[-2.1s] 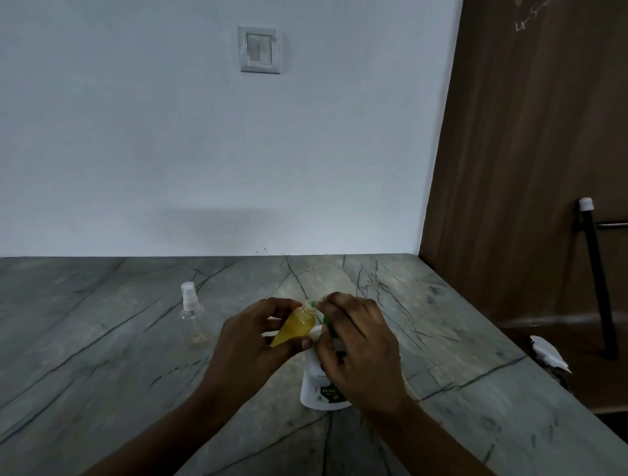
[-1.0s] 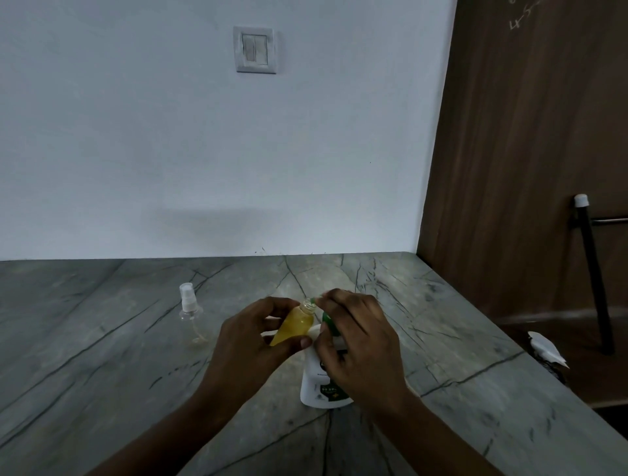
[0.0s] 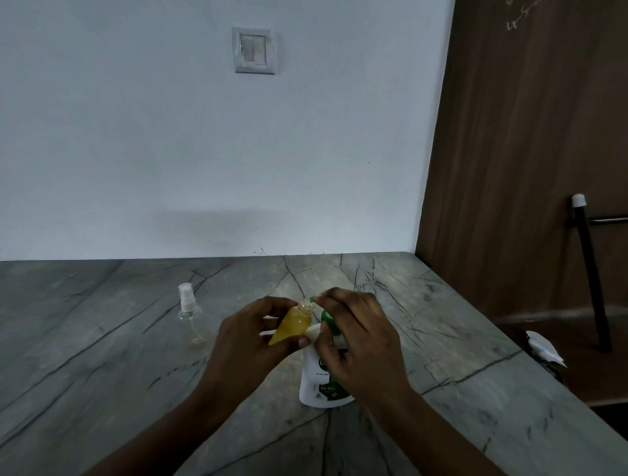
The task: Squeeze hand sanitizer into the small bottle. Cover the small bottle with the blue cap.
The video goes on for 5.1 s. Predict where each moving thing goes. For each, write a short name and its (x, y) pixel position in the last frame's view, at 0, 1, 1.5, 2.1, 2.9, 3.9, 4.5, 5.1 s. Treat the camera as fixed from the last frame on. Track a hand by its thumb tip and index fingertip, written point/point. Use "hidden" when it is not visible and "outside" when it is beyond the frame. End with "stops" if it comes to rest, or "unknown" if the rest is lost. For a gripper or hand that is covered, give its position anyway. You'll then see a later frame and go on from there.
small bottle of yellow liquid: (291, 325) (292, 325) (292, 324) (292, 325) (279, 348) (282, 378) (276, 370) (278, 388)
blue spray cap: hidden hidden hidden hidden hidden (388, 350) (403, 302) (320, 297)
left hand: (313, 345)/(301, 307) (313, 345)/(301, 308) (313, 344)/(301, 307) (313, 343)/(300, 308) (291, 352)/(282, 327) (293, 383)/(283, 357) (288, 376)/(275, 348) (297, 400)/(279, 364)
right hand: (322, 319)/(320, 294) (320, 322)/(320, 295) (319, 319)/(317, 298) (323, 319)/(320, 295) (318, 341)/(351, 273) (389, 323)/(400, 322) (400, 297)/(395, 301) (312, 301)/(318, 291)

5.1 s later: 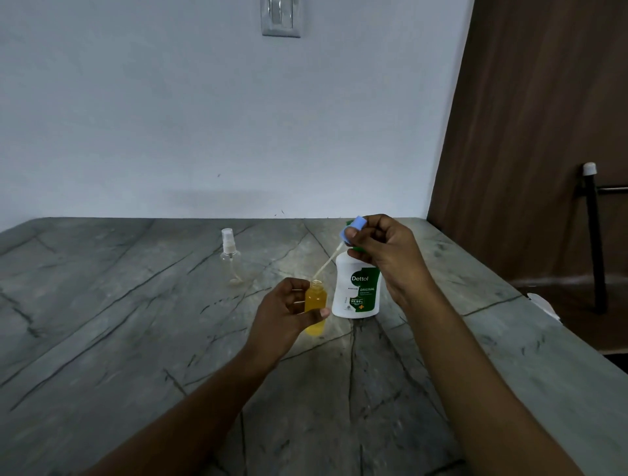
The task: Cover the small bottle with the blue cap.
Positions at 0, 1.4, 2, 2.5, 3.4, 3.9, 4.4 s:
blue spray cap: (353, 231) (322, 284) (319, 282) (318, 286) stops
left hand: (331, 315)/(315, 290) (333, 318)/(319, 295) (332, 317)/(320, 294) (330, 322)/(319, 297) (330, 320)/(318, 296) (330, 320)/(319, 298) (330, 322)/(321, 302)
right hand: (347, 233)/(352, 225) (319, 288)/(309, 267) (304, 293)/(320, 282) (319, 297)/(310, 272) (310, 298)/(314, 273) (305, 300)/(315, 273) (302, 302)/(316, 276)

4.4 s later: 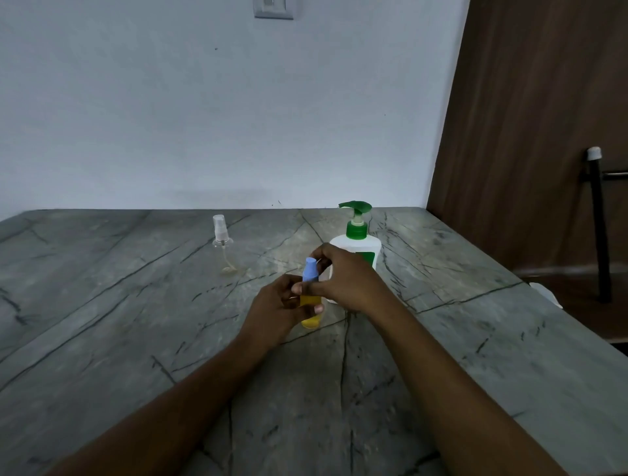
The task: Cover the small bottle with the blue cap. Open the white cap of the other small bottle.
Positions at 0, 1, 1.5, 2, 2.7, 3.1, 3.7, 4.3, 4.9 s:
small bottle of yellow liquid: (311, 302) (311, 303) (310, 301) (289, 286) (276, 256) stops
blue spray cap: (310, 271) (311, 272) (309, 271) (291, 258) (276, 230) stops
small clear bottle: (225, 255) (225, 255) (225, 255) (225, 255) (221, 251) (247, 271) (298, 295) stops
white spray cap: (221, 228) (221, 228) (221, 228) (221, 228) (218, 229) (250, 245) (320, 267) (318, 263) (323, 266)
left hand: (322, 306)/(313, 286) (327, 306)/(312, 285) (328, 317)/(303, 266) (218, 262)/(183, 245) (241, 250)/(218, 238) (272, 273)/(255, 260) (326, 300)/(307, 283) (313, 298)/(314, 290) (321, 305)/(302, 285)
right hand: (292, 285)/(307, 260) (300, 282)/(306, 268) (301, 297)/(307, 277) (279, 292)/(292, 270) (269, 258)/(278, 246) (276, 254)/(275, 249) (304, 275)/(316, 279) (317, 270)/(315, 268) (310, 278)/(317, 248)

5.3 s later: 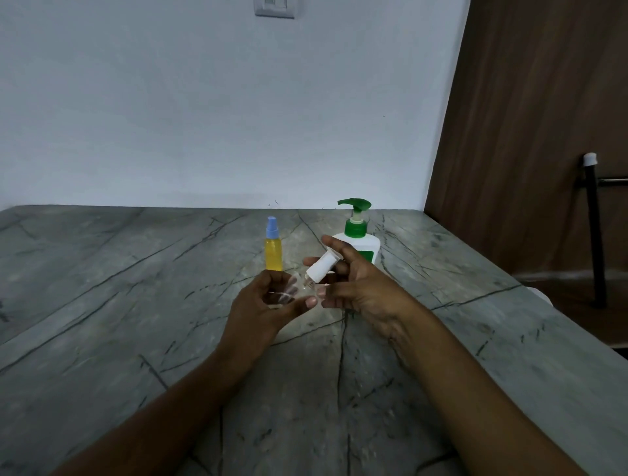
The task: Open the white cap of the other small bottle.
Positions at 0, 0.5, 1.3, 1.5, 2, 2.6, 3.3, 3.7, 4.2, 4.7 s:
small clear bottle: (292, 292) (292, 295) (292, 296) (293, 297) (294, 297) (295, 296) (303, 292) (301, 286) stops
white spray cap: (323, 265) (324, 270) (320, 267) (321, 268) (320, 265) (323, 265) (364, 213) (407, 241) (406, 292) (406, 295)
left hand: (318, 300)/(299, 278) (318, 304)/(297, 280) (320, 305)/(298, 283) (322, 308)/(298, 285) (321, 305)/(299, 283) (325, 306)/(299, 283) (323, 306)/(303, 287) (320, 293)/(300, 280) (319, 283)/(302, 271) (316, 284)/(302, 270)
right hand: (313, 290)/(315, 242) (312, 285)/(311, 259) (303, 277)/(321, 265) (307, 284)/(311, 266) (303, 281)/(316, 269) (307, 276)/(319, 271) (351, 227)/(360, 210) (401, 250)/(400, 251) (401, 299)/(409, 300) (400, 280)/(412, 292)

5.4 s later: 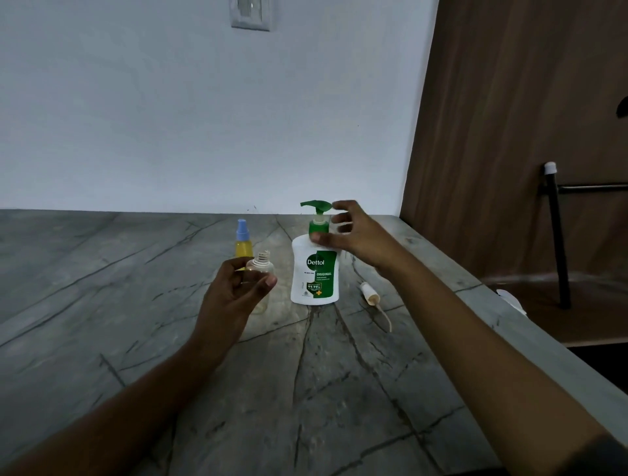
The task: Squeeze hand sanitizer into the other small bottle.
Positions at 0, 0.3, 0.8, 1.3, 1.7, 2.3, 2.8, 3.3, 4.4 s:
small clear bottle: (257, 279) (252, 249) (276, 244) (286, 238) (286, 233) (284, 238) (285, 234) (288, 244) (286, 241)
left hand: (274, 278)/(260, 259) (273, 249)/(264, 238) (297, 250)/(284, 227) (306, 244)/(292, 222) (310, 238)/(294, 211) (303, 244)/(290, 214) (309, 235)/(291, 210) (308, 251)/(296, 219) (307, 246)/(292, 215)
right hand: (310, 234)/(328, 207) (304, 262)/(307, 241) (313, 248)/(318, 219) (330, 219)/(321, 206) (326, 221)/(321, 209) (309, 224)/(314, 208) (312, 218)/(314, 207) (317, 228)/(313, 221) (320, 219)/(311, 215)

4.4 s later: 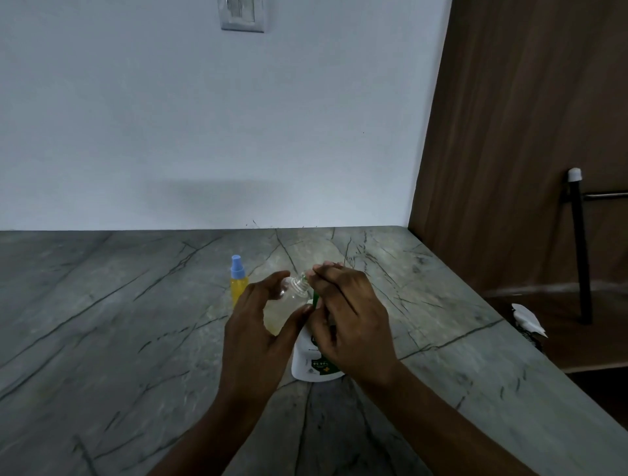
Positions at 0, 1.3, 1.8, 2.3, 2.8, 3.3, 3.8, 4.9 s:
right hand: (324, 286)/(313, 269) (322, 286)/(314, 267) (322, 294)/(317, 273) (324, 282)/(314, 263) (316, 301)/(314, 275) (321, 287)/(314, 267) (315, 292)/(313, 270) (316, 290)/(313, 268)

